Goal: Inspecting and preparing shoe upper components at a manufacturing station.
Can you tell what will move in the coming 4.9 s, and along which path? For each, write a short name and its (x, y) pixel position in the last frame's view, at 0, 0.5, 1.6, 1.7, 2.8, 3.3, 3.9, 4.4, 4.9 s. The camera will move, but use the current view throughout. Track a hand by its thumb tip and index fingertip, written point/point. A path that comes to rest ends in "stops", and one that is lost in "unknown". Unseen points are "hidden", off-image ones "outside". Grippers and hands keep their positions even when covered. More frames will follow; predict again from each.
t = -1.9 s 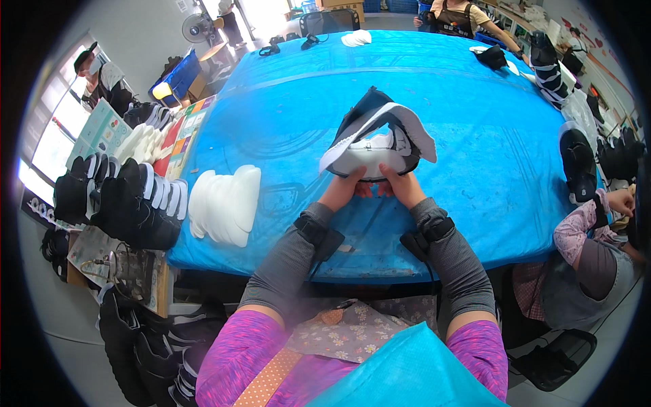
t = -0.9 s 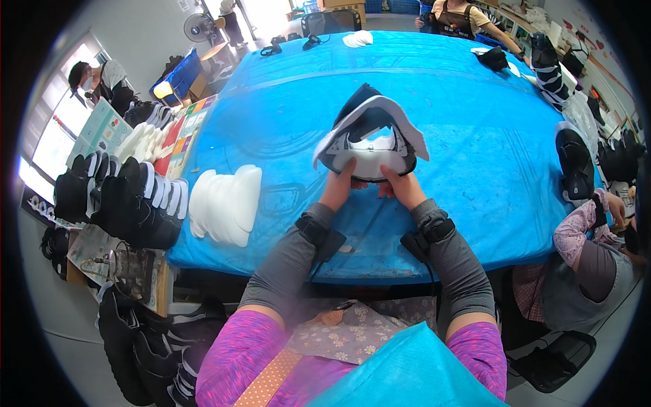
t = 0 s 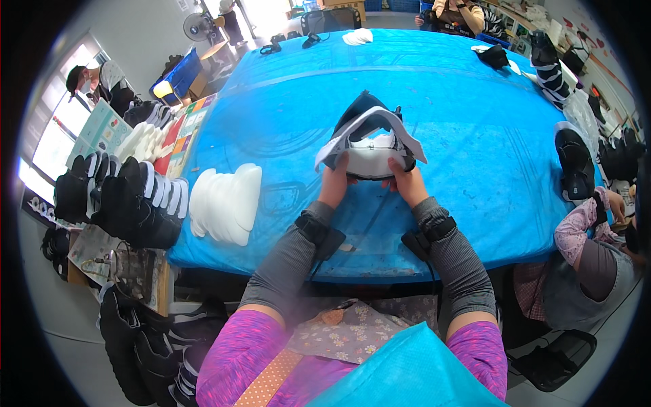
black shoe upper with white lining: (370, 138) (373, 135) (382, 134) (383, 134) (377, 140) (372, 136) (375, 138) (378, 136) (373, 136)

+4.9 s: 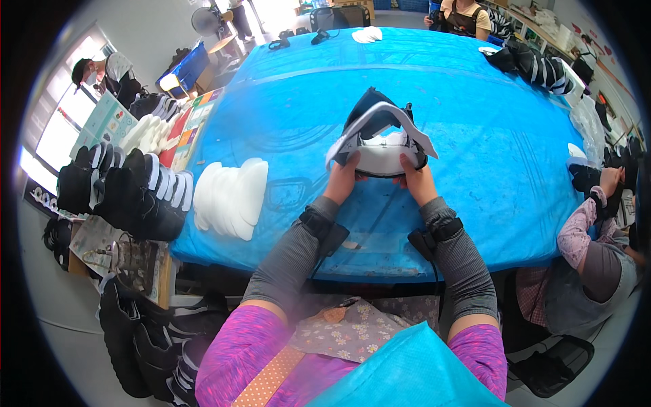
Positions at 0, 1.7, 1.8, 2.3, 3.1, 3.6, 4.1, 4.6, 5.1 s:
black shoe upper with white lining: (380, 134) (388, 131) (385, 133) (386, 156) (383, 155) (387, 136) (397, 132) (374, 134) (331, 131)
left hand: (357, 152)/(364, 156) (367, 157)/(374, 166) (370, 159)/(375, 167) (374, 163)/(380, 165) (362, 164)/(367, 166) (355, 153)/(358, 158) (360, 150)/(363, 157) (348, 146)/(355, 149) (320, 144)/(327, 143)
right hand: (401, 157)/(397, 162) (401, 156)/(394, 161) (402, 156)/(394, 160) (403, 162)/(396, 172) (398, 168)/(394, 164) (403, 158)/(396, 165) (406, 157)/(402, 159) (389, 171)/(395, 161) (425, 139)/(438, 131)

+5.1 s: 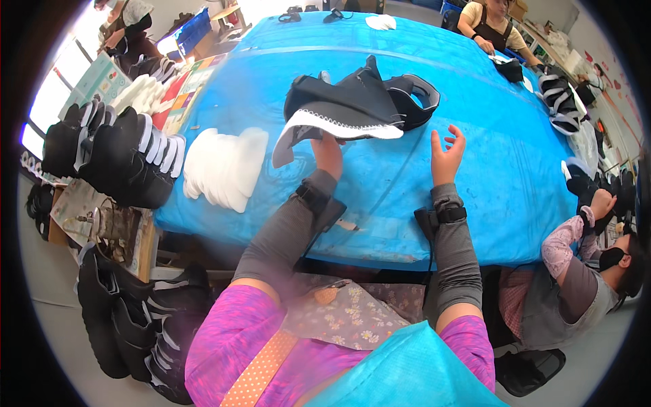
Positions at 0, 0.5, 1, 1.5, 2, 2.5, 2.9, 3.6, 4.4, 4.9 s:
black shoe upper with white lining: (341, 110) (329, 92) (322, 79) (212, 115) (103, 101) (71, 185) (87, 153) (77, 155) (93, 170) (93, 170)
black shoe upper with white lining: (409, 102) (400, 122) (341, 236) (341, 236) (341, 236) (341, 236) (341, 236) (341, 236) (415, 180) (424, 190)
left hand: (328, 121)/(335, 122) (319, 115)/(335, 122) (337, 124)/(348, 123) (230, 157)/(247, 148) (108, 142)/(80, 148) (107, 175)/(90, 180) (72, 139)/(75, 125) (82, 159)/(86, 146) (292, 187)/(297, 172) (434, 188)/(424, 150)
right hand: (433, 133)/(446, 127) (432, 129)/(436, 126) (455, 198)/(460, 190) (299, 170)/(293, 144) (108, 61)/(111, 47) (63, 161)/(60, 155) (70, 137)/(77, 129) (104, 201)/(97, 177) (463, 204)/(462, 199) (456, 210)/(456, 206)

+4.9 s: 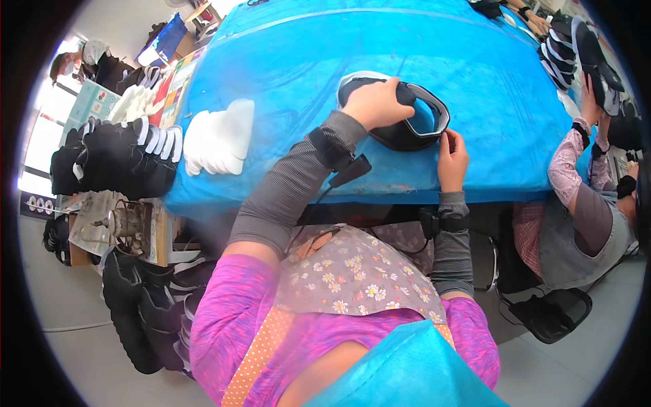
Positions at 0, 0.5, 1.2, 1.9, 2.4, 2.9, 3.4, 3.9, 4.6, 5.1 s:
black shoe upper with white lining: (399, 114) (336, 87) (328, 137) (279, 124) (279, 124) (279, 124) (279, 124) (305, 160) (312, 169) (312, 169)
white heel stiffener strip: hidden hidden (224, 129) (301, 163) (310, 145) (342, 146) (371, 123) (327, 125) (275, 153) (273, 153)
left hand: (410, 111)/(395, 81) (314, 117)/(313, 91) (233, 135)/(220, 131) (260, 149)/(277, 133) (290, 146)/(273, 115) (329, 154)/(343, 131) (314, 107)/(299, 68) (267, 138)/(275, 111) (252, 161)/(269, 127) (251, 159)/(268, 128)
right hand: (444, 135)/(444, 132) (423, 132)/(434, 113) (400, 153)/(401, 131) (350, 158)/(332, 148) (339, 153)/(341, 155) (333, 161)/(352, 159) (377, 137)/(386, 125) (323, 150)/(355, 117) (283, 180)/(297, 136) (282, 179)/(297, 133)

